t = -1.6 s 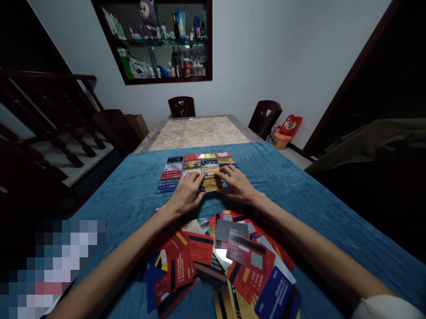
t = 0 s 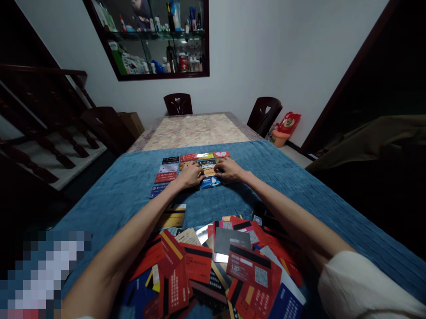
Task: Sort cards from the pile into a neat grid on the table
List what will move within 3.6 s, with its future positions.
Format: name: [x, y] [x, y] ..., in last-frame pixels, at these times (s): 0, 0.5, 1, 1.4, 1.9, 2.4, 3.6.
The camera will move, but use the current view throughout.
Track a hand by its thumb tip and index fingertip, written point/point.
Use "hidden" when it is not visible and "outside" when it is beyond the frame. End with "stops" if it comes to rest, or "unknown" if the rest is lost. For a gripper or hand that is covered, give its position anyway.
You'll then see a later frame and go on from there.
gold card with black stripe: [174, 214] [174, 214] [174, 214] [174, 214] [174, 214] [171, 216] [194, 213]
left hand: [204, 177]/[204, 176] [203, 176]/[203, 176] [202, 176]/[203, 177] [191, 182]/[195, 182] [168, 207]/[173, 205] [158, 223]/[168, 215] [182, 217]/[185, 222]
right hand: [215, 174]/[215, 172] [216, 174]/[216, 173] [217, 174]/[216, 173] [211, 176]/[209, 174] [191, 200]/[187, 196] [180, 227]/[176, 220] [204, 210]/[197, 211]

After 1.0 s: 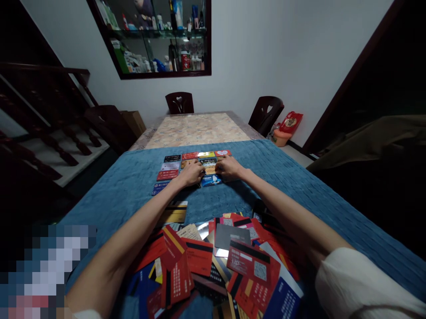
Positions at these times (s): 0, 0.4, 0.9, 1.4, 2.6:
gold card with black stripe: [176, 212] [176, 212] [176, 212] [172, 212] [195, 210]
left hand: [203, 174]/[204, 175] [192, 180]/[196, 180] [170, 204]/[174, 202] [160, 218]/[170, 212] [184, 213]/[187, 218]
right hand: [218, 172]/[217, 171] [212, 174]/[210, 172] [192, 197]/[188, 193] [181, 223]/[178, 216] [205, 207]/[198, 208]

